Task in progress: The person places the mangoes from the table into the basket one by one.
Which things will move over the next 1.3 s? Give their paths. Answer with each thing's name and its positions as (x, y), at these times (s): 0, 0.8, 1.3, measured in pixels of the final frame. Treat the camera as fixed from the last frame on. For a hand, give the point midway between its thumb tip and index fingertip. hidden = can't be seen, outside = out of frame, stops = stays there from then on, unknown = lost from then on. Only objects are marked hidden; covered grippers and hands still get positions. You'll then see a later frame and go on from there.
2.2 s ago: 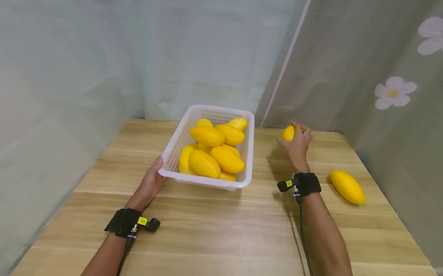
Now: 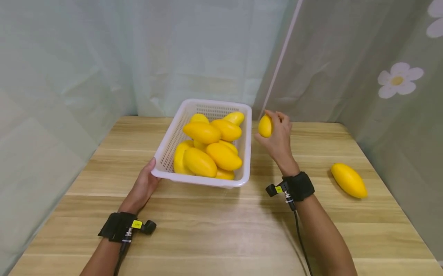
small yellow mango: (266, 126) (258, 128) (248, 130)
right hand: (254, 123) (246, 125) (235, 128)

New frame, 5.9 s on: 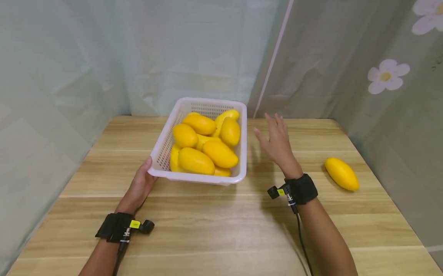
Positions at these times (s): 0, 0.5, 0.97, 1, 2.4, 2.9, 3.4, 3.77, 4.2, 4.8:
large yellow mango: (342, 174) (342, 174) (342, 174) (342, 174) (342, 174) (340, 170) (339, 170) (339, 169) (337, 168) (331, 162)
right hand: (253, 123) (270, 128) (285, 136) (286, 137) (321, 147) (327, 153) (329, 160) (328, 161) (326, 160) (320, 155)

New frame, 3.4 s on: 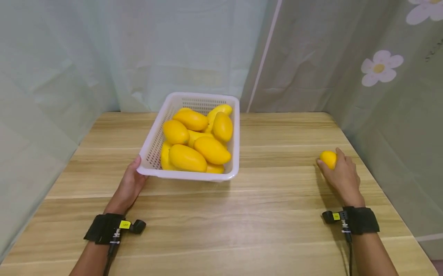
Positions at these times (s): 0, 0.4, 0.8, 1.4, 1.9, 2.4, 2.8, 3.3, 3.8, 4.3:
large yellow mango: (333, 165) (333, 164) (331, 163) (325, 157) (317, 151) (308, 147) (304, 146) (295, 141) (288, 136) (278, 131)
right hand: (323, 155) (322, 156) (320, 155) (314, 150) (307, 146) (298, 141) (291, 139) (283, 135) (277, 130) (267, 125)

